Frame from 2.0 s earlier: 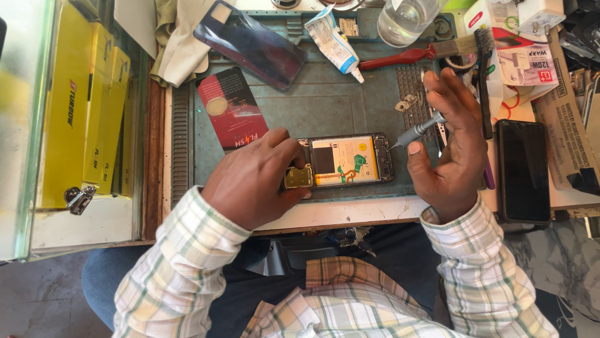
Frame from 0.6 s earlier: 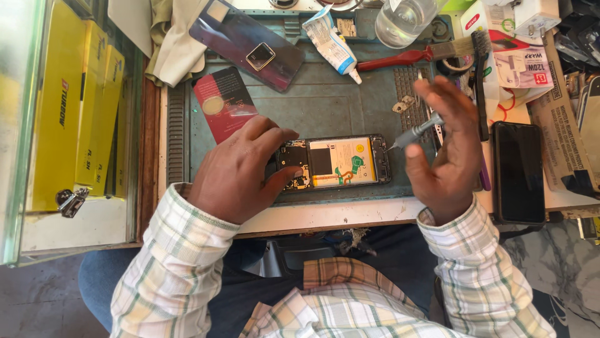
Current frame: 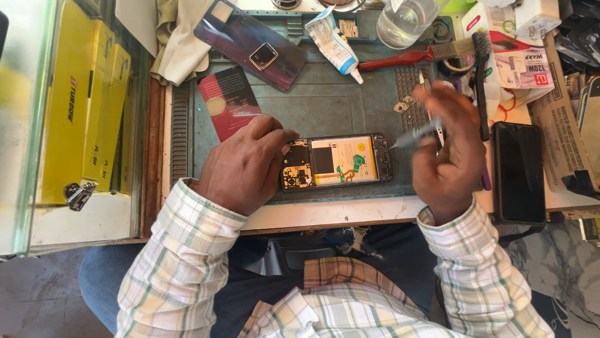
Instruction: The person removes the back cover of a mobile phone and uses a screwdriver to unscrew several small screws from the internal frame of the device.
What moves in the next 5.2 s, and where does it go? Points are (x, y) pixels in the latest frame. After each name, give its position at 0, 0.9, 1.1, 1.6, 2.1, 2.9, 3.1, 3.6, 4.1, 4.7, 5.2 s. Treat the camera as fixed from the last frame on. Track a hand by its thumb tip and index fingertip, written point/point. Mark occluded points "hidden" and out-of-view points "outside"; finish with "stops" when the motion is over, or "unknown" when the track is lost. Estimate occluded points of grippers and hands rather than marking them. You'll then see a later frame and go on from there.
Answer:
grey precision screwdriver: (416, 133) (419, 131) (419, 130) (418, 134) (425, 129) (451, 114) (461, 116) (423, 119) (419, 122) (412, 119) (409, 112)
left hand: (282, 151)/(293, 138) (281, 153)/(293, 137) (281, 152)/(293, 137) (282, 152)/(293, 136) (287, 150)/(293, 139) (290, 152)/(293, 137) (291, 154)/(292, 138) (297, 161)/(294, 139) stops
right hand: (429, 130)/(432, 97) (417, 131)/(433, 99) (408, 139)/(433, 99) (428, 128)/(431, 100) (411, 137)/(463, 87) (440, 110)/(449, 111) (446, 110)/(457, 111) (405, 123)/(452, 82) (400, 127)/(435, 92) (397, 124)/(418, 86) (407, 114)/(418, 70)

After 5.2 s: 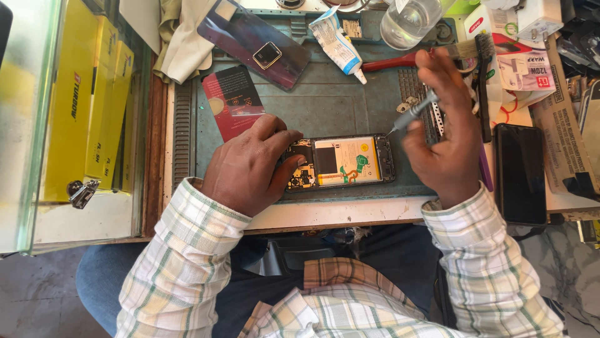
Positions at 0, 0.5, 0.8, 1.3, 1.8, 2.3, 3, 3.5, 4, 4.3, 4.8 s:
grey precision screwdriver: (412, 114) (412, 117) (414, 117) (414, 118) (416, 115) (416, 117) (416, 117) (416, 117) (417, 119) (418, 118) (425, 118)
right hand: (410, 115)/(423, 72) (432, 126)/(422, 80) (420, 122)/(422, 79) (421, 118)/(426, 79) (415, 117)/(429, 80) (414, 121)/(427, 85) (424, 120)/(427, 83) (426, 122)/(429, 79) (428, 122)/(429, 84) (417, 121)/(436, 77) (409, 127)/(469, 74)

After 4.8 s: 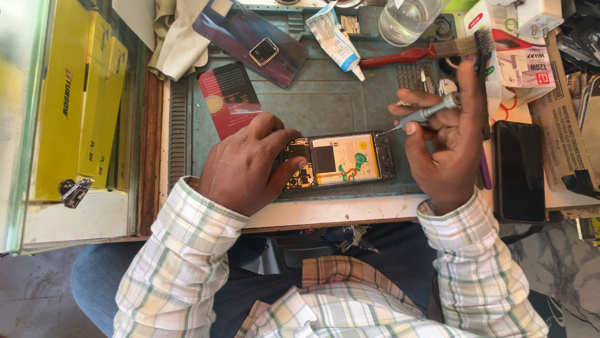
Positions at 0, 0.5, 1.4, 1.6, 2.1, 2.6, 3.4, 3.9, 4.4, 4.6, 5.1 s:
grey precision screwdriver: (424, 114) (451, 107) (432, 120) (425, 126) (414, 135) (418, 143) (417, 136) (419, 142) (418, 142) (420, 145) (415, 146)
left hand: (302, 162)/(296, 135) (302, 162)/(296, 135) (301, 163)/(295, 135) (300, 164)/(294, 136) (302, 164)/(294, 135) (301, 163)/(295, 135) (301, 163)/(297, 136) (311, 204)/(297, 136) (309, 202)/(294, 135) stops
right hand: (408, 123)/(469, 69) (435, 105)/(450, 103) (414, 123)/(449, 97) (406, 129)/(444, 92) (394, 142)/(423, 104) (411, 144)/(425, 117) (408, 141)/(424, 104) (392, 155)/(428, 112) (402, 155)/(430, 119) (406, 140)/(430, 114) (418, 153)/(427, 118)

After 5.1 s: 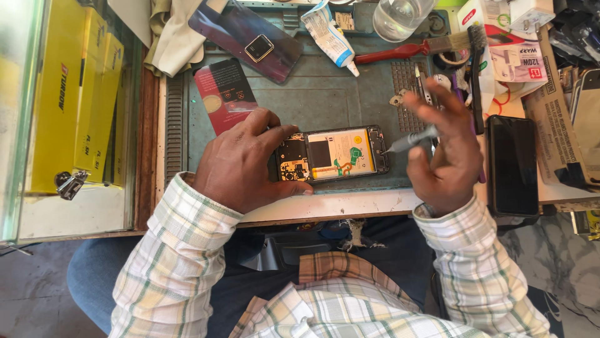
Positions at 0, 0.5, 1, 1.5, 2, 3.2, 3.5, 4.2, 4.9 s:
grey precision screwdriver: (412, 141) (414, 134) (413, 139) (415, 138) (414, 140) (433, 132) (425, 134) (399, 152) (403, 139)
right hand: (415, 147)/(423, 112) (418, 135)/(425, 104) (425, 130)/(423, 110) (425, 140)/(426, 106) (425, 136)/(414, 115) (415, 138)/(457, 97) (410, 142)/(449, 100) (387, 159)/(403, 152) (395, 147)/(408, 134)

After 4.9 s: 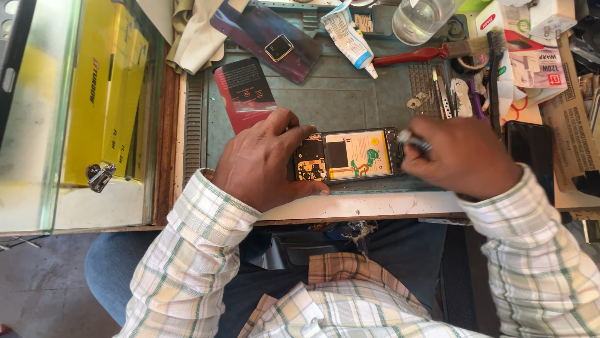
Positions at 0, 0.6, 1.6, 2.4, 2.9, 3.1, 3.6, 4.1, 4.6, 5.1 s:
grey precision screwdriver: (415, 143) (446, 138) (419, 112) (409, 118) (420, 111) (415, 113) stops
right hand: (407, 150)/(421, 138) (428, 142)/(440, 139) (405, 119)/(431, 78) (391, 125)/(411, 83) (400, 115)/(431, 73) (414, 118)/(430, 78) (411, 114)/(427, 70) (417, 114)/(427, 72) (425, 113)/(426, 75) (425, 116)/(422, 74)

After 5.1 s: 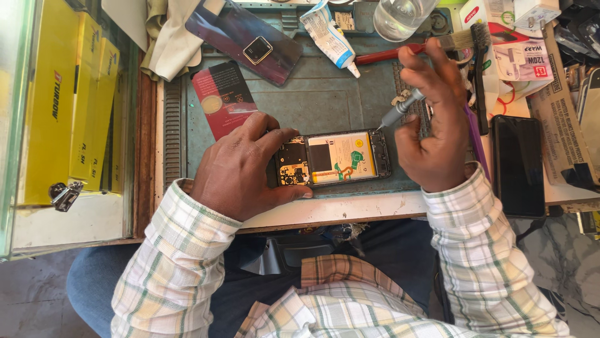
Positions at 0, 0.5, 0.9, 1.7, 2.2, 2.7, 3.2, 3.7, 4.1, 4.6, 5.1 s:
grey precision screwdriver: (399, 110) (399, 111) (400, 112) (399, 111) (398, 111) (401, 109) (405, 106) (412, 104) (415, 102) (403, 106) (438, 98)
right hand: (411, 113)/(405, 70) (415, 112)/(407, 76) (399, 115)/(405, 78) (402, 111)/(406, 71) (403, 114)/(406, 71) (399, 112)/(406, 74) (387, 116)/(420, 64) (398, 116)/(449, 62) (397, 116)/(424, 84) (386, 120)/(413, 87) (420, 100)/(445, 91)

